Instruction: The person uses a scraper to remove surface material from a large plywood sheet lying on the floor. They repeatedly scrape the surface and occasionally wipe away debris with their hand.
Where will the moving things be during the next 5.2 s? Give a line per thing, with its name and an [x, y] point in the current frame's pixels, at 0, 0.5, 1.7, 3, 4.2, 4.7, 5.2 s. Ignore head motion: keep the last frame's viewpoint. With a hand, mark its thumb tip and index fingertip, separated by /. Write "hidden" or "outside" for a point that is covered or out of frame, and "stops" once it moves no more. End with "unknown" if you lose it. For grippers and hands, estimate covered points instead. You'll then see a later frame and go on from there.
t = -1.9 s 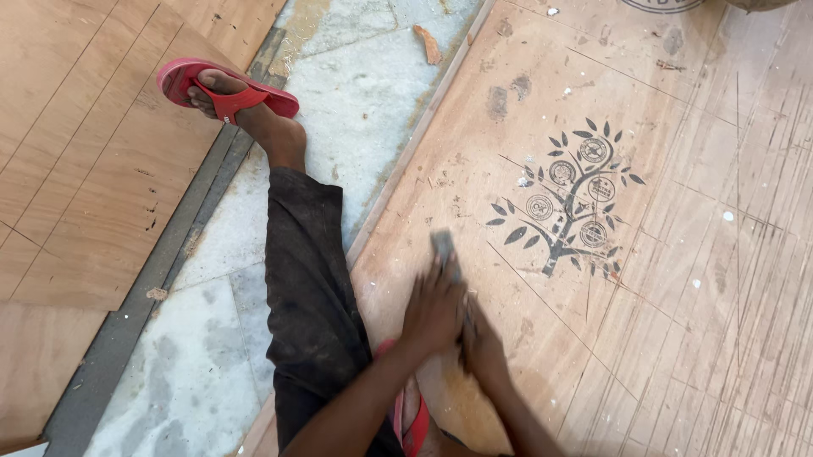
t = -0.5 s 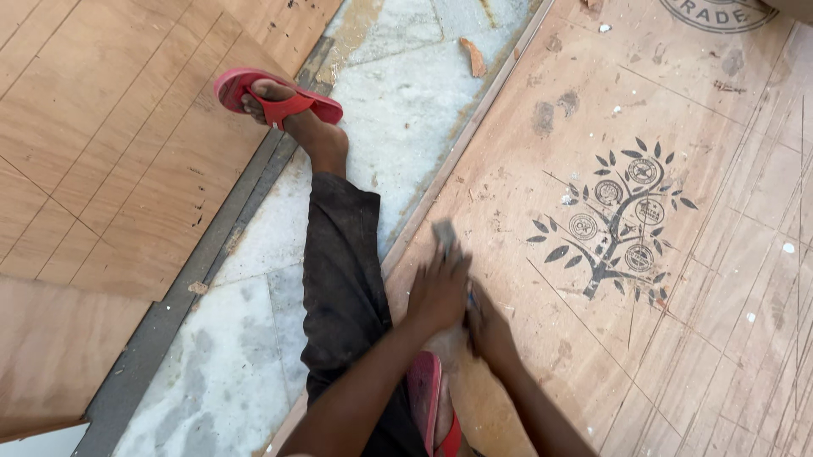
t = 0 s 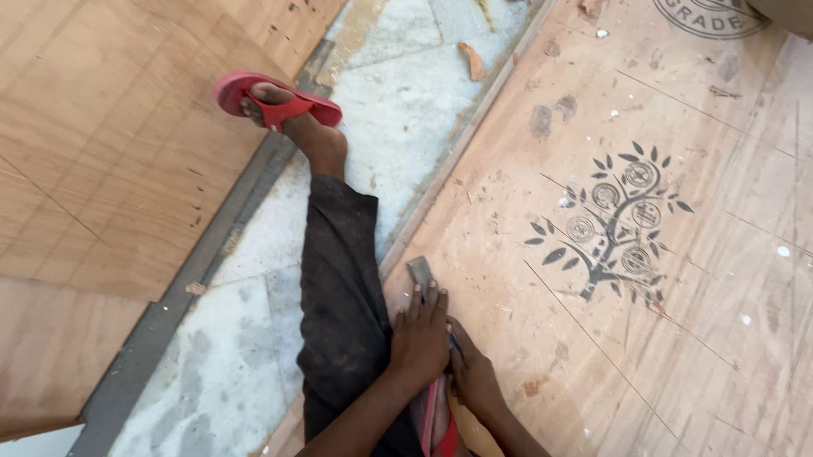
metal chisel scraper with red and blue handle: [438, 308] [505, 305] [489, 341] [486, 339] [479, 345] [470, 306] [605, 396]
left hand: [449, 317]/[443, 284] [462, 323]/[467, 293] [495, 392]/[490, 346] [488, 391]/[486, 347] [475, 377]/[477, 334] [470, 329]/[466, 292] outside/[540, 426]
right hand: [450, 329]/[453, 297] [509, 336]/[511, 321] [498, 396]/[501, 363] [492, 395]/[496, 363] [486, 385]/[488, 350] [477, 337]/[482, 313] [623, 439]/[621, 429]

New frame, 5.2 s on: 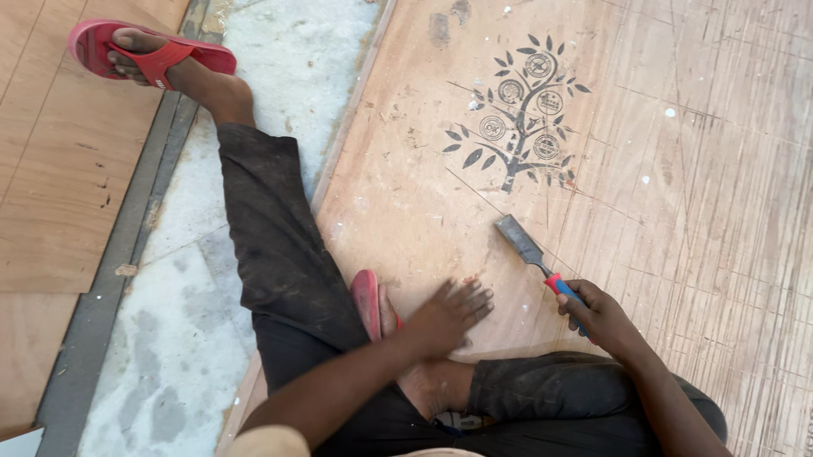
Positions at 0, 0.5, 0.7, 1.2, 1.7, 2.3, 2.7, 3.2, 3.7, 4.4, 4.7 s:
metal chisel scraper with red and blue handle: [541, 267] [546, 282] [545, 295] [547, 280] [533, 259] [493, 244] [475, 259] [470, 255] [464, 249] stops
left hand: [468, 348]/[490, 308] [418, 199]/[406, 164] [508, 331]/[520, 288] [540, 329]/[545, 280] [534, 299]/[531, 249] [488, 282]/[489, 235] [474, 281]/[479, 239] [475, 274]/[462, 252] [462, 264]/[471, 266] stops
right hand: [558, 297]/[558, 293] [570, 308]/[571, 298] [571, 313]/[572, 305] [567, 307]/[572, 296] [555, 292]/[550, 259] [493, 279]/[501, 246] [478, 278]/[487, 249] [474, 277]/[479, 248] [468, 281]/[473, 250] stops

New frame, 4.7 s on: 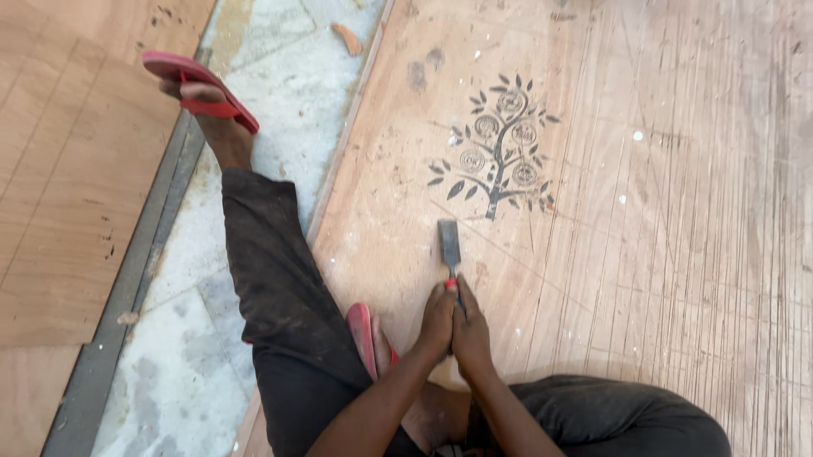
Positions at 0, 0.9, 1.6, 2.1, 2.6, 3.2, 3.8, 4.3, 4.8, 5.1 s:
metal chisel scraper with red and blue handle: [452, 274] [453, 289] [464, 274] [469, 266] [470, 266] [471, 274] stops
left hand: [450, 291]/[459, 295] [453, 290]/[461, 292] [462, 291]/[469, 298] stops
right hand: [456, 306]/[458, 278] [458, 308]/[463, 277] [467, 310]/[472, 283] stops

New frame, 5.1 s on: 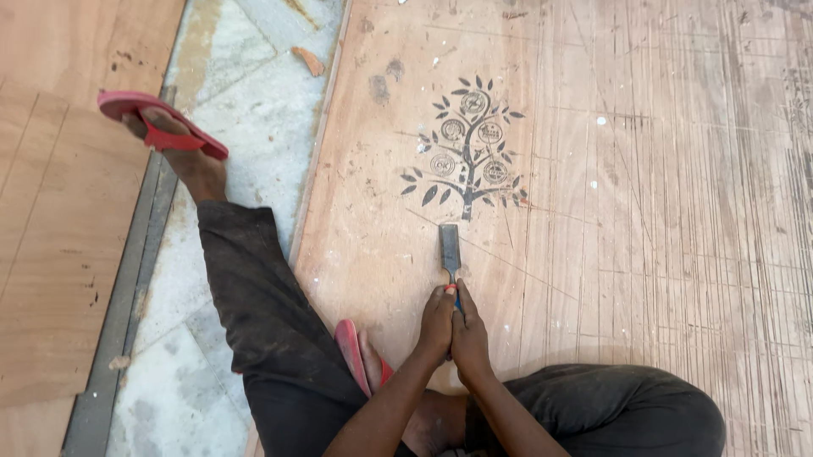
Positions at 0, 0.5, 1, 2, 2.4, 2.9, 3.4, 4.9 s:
metal chisel scraper with red and blue handle: [453, 279] [458, 284] [460, 275] [455, 279] [458, 258] [460, 276] [461, 255] [470, 241]
left hand: [450, 291]/[460, 294] [455, 284]/[463, 292] [457, 288]/[464, 294] [454, 282]/[465, 287] [455, 281]/[464, 291] [458, 275]/[466, 284] [457, 267]/[465, 276] [466, 260]/[473, 272]
right hand: [457, 308]/[460, 282] [463, 308]/[464, 280] [463, 309]/[466, 283] [464, 302]/[464, 273] [464, 301]/[465, 276] [465, 295]/[467, 269] [466, 295]/[469, 274] [474, 279]/[477, 254]

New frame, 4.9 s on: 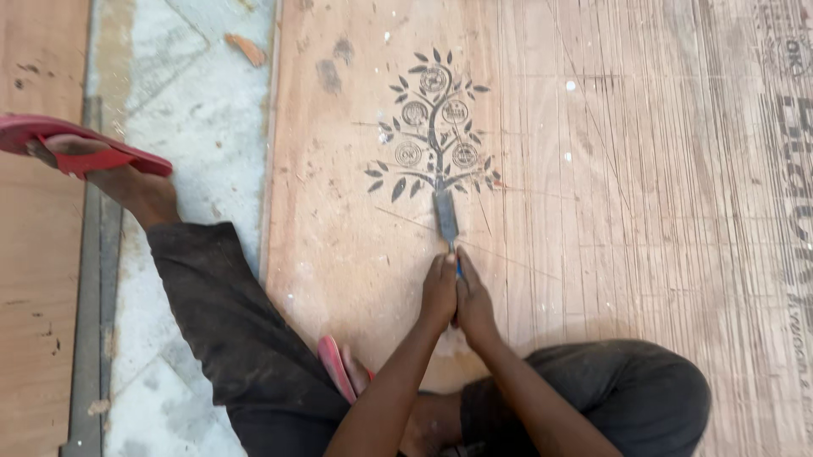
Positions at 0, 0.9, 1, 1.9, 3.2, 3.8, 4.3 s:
metal chisel scraper with red and blue handle: [452, 246] [443, 237] [438, 205] [435, 196] [407, 210] [409, 212] [480, 204]
left hand: [450, 268]/[458, 277] [443, 248]/[445, 250] [437, 216]/[440, 224] [436, 205]/[435, 218] [409, 213]/[411, 226] [408, 212]/[408, 225] [478, 238]/[471, 225]
right hand: [460, 288]/[461, 260] [448, 257]/[449, 230] [447, 232]/[448, 209] [441, 219]/[441, 202] [414, 225]/[413, 202] [415, 232]/[415, 209] [490, 236]/[486, 236]

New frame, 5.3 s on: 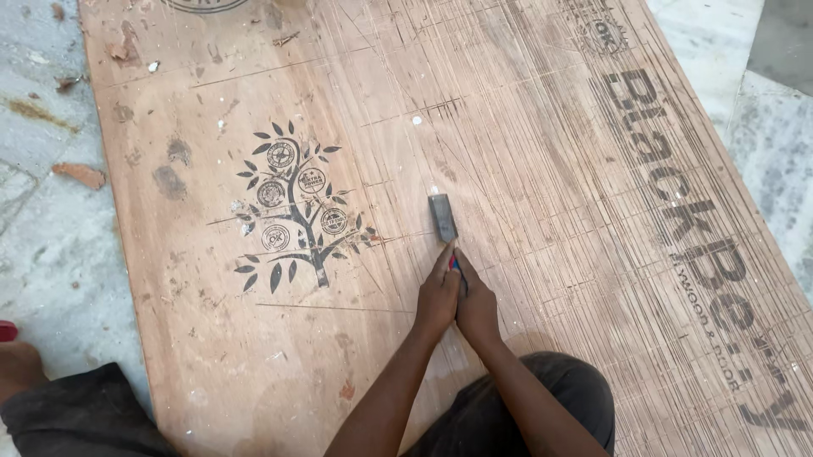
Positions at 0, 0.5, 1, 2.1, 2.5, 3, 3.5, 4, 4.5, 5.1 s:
metal chisel scraper with red and blue handle: [451, 246] [456, 235] [461, 235] [461, 199] [443, 168] [441, 168] [439, 153] [439, 140] [438, 148] [429, 149]
left hand: [454, 258]/[451, 229] [493, 263]/[450, 233] [492, 267]/[460, 240] [490, 229]/[458, 209] [469, 186]/[440, 171] [465, 171]/[436, 155] [462, 166]/[435, 153] [459, 162]/[435, 149] [458, 168]/[434, 153] [451, 163]/[426, 146]
right hand: [460, 269]/[460, 242] [462, 260]/[462, 241] [472, 270]/[469, 256] [475, 233]/[470, 234] [450, 198]/[451, 185] [445, 190]/[451, 177] [444, 183]/[448, 189] [443, 180]/[447, 182] [444, 188]/[446, 185] [432, 187]/[437, 189]

